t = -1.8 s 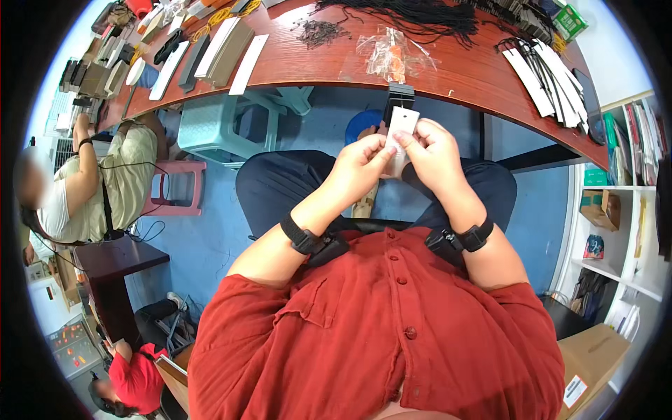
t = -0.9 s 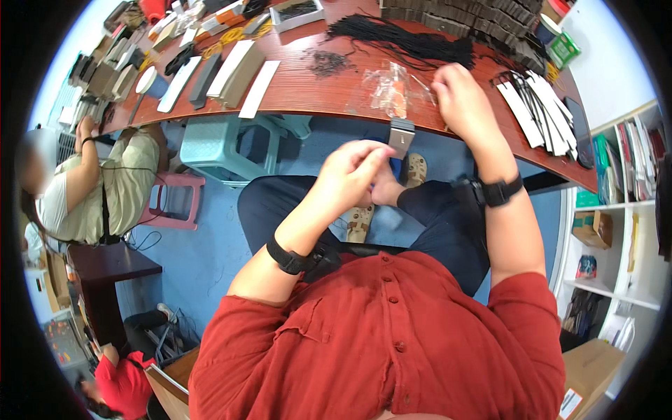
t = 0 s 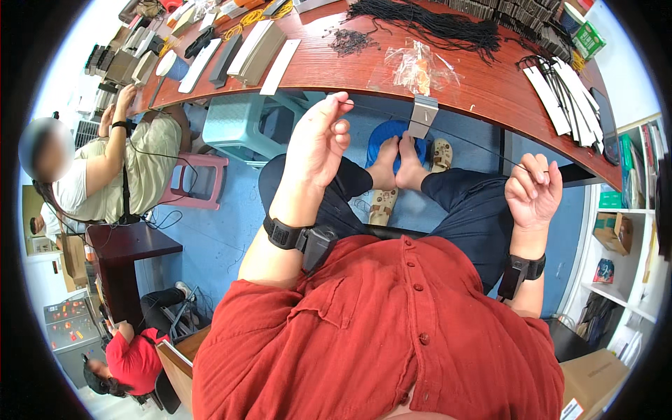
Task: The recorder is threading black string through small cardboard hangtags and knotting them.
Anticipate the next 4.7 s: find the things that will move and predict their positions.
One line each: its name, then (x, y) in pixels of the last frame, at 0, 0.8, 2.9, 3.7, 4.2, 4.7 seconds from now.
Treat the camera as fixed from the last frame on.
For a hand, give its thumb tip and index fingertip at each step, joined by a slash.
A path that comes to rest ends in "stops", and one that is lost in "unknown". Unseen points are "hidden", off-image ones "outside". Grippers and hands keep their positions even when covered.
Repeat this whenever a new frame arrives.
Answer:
black string: (441, 130) (422, 162) (432, 171) (427, 174) (425, 164) (429, 181)
left hand: (329, 101)/(341, 96) (419, 165)/(425, 165) (426, 172)/(432, 165) (416, 174)/(422, 167) (420, 176)/(416, 153) (419, 181)/(416, 178)
right hand: (556, 164)/(548, 186) (442, 163)/(428, 181) (437, 171)/(428, 185) (429, 175)/(426, 176) (433, 169)/(430, 166) (433, 168)/(434, 170)

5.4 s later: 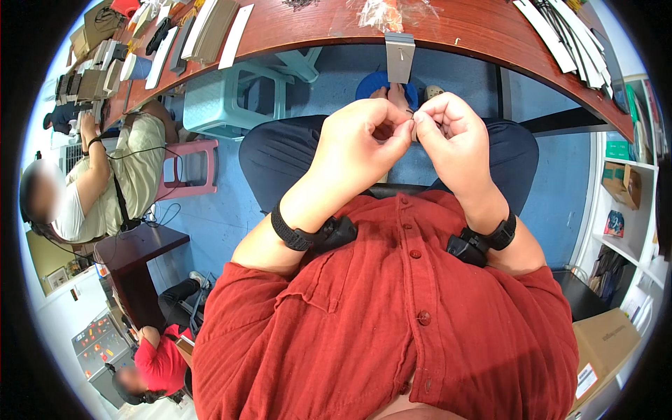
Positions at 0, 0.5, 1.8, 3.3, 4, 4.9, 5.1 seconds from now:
black string: (412, 115) (412, 131) (400, 139) (393, 133) (412, 135) (414, 127) (413, 127)
left hand: (407, 126)/(399, 123) (400, 121)/(404, 106) (402, 149)/(398, 153) (390, 137)/(390, 137) (394, 142)/(390, 138) (392, 129)/(391, 127) (391, 133)/(388, 126)
right hand: (415, 116)/(420, 120) (417, 119)/(415, 118) (406, 138)/(406, 128) (402, 137)/(406, 137) (402, 142)/(400, 133) (405, 132)/(407, 127) (405, 132)/(408, 126)

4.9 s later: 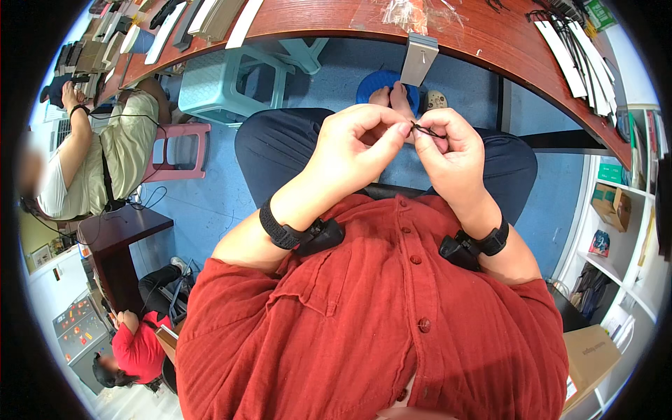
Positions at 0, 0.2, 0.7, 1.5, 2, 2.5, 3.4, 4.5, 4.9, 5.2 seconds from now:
black string: (426, 131) (425, 132) (423, 136) (414, 135) (403, 146) (402, 134) (417, 109) (430, 87) (432, 102) (434, 91)
black cardboard hangtag: hidden hidden hidden hidden hidden hidden hidden (428, 88) (422, 102) (433, 96)
left hand: (404, 131)/(402, 129) (403, 135)/(400, 127) (396, 132)/(394, 129) (401, 132)/(403, 117) (395, 143)/(398, 138) (396, 133)/(406, 119) (400, 140)/(401, 136) (410, 82)/(408, 66) (419, 79)/(422, 75) (418, 72)/(415, 78)
right hand: (416, 136)/(420, 130) (416, 136)/(420, 130) (421, 143)/(419, 135) (419, 134)/(412, 130) (405, 146)/(403, 141) (405, 138)/(402, 133) (434, 84)/(423, 80) (432, 100)/(431, 97) (431, 110)/(434, 126) (436, 111)/(443, 125)

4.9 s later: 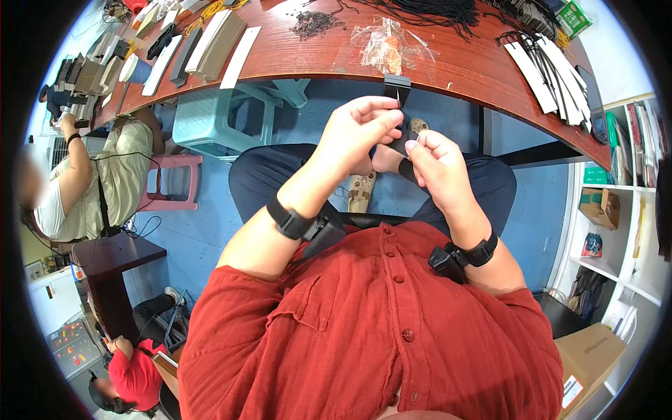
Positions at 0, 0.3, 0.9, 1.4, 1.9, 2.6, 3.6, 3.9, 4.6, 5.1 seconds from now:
white cardboard hangtag: hidden hidden hidden hidden hidden (497, 79) (531, 75) stops
white cardboard hangtag: (240, 57) (240, 57) (240, 57) (240, 57) (240, 57) (247, 37) (387, 135) (393, 122) (396, 99) (396, 99)
black string: (407, 136) (410, 126) (412, 145) (397, 164) (404, 173) (455, 57) (513, 45) stops
black string: hidden hidden hidden hidden hidden hidden hidden hidden (468, 30) (468, 55)
left hand: (395, 116)/(398, 111) (394, 110)/(392, 115) (393, 143)/(397, 146) (385, 177)/(394, 162) (391, 176)/(391, 169) (261, 50)/(257, 41) (380, 129)/(380, 125) (386, 118)/(384, 111) (467, 389)/(494, 365) (454, 103)/(467, 112)
right hand: (408, 144)/(411, 158) (411, 144)/(418, 156) (403, 154)/(409, 169) (392, 171)/(395, 183) (392, 175)/(390, 165) (492, 94)/(499, 82) (400, 141)/(400, 131) (405, 116)/(405, 115) (472, 37)/(475, 39) (495, 92)/(485, 82)

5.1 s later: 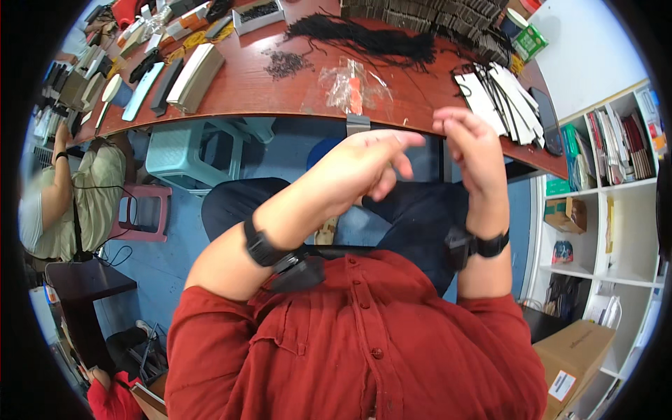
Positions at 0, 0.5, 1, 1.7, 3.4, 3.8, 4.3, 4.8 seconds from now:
black string: (422, 92) (447, 96) (461, 107) (469, 125) (363, 176) (372, 176) (361, 180) (357, 187)
left hand: (407, 138)/(420, 144) (428, 132)/(437, 140) (422, 69)/(429, 74) (423, 78)/(433, 85) (319, 125)/(324, 115) (261, 48)/(256, 47) (338, 177)/(345, 165) (348, 194)/(347, 166)
right hand: (447, 123)/(438, 116) (477, 123)/(474, 115) (494, 133)/(494, 125) (518, 176)/(518, 174) (374, 185)/(374, 182) (378, 182)/(376, 182) (370, 186)/(366, 185) (366, 193)/(362, 192)

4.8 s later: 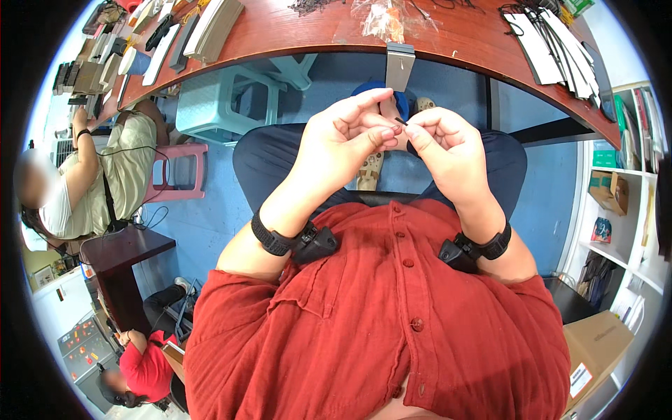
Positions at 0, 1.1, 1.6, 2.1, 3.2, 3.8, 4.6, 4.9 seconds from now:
black string: (402, 123) (404, 141) (404, 143) (401, 132) (393, 152) (388, 159) (392, 150) (409, 146)
left hand: (391, 130)/(390, 100) (392, 128)/(388, 127) (391, 130)/(387, 126) (391, 127)/(393, 119) (396, 161)/(393, 162) (385, 165)/(385, 166) (386, 156)/(385, 156) (389, 150)/(386, 147)
right hand: (412, 130)/(408, 128) (406, 129)/(411, 134) (406, 127)/(412, 134) (404, 133)/(404, 129) (399, 135)/(401, 132) (391, 154)/(389, 152) (407, 157)/(409, 152) (407, 153)/(406, 142)

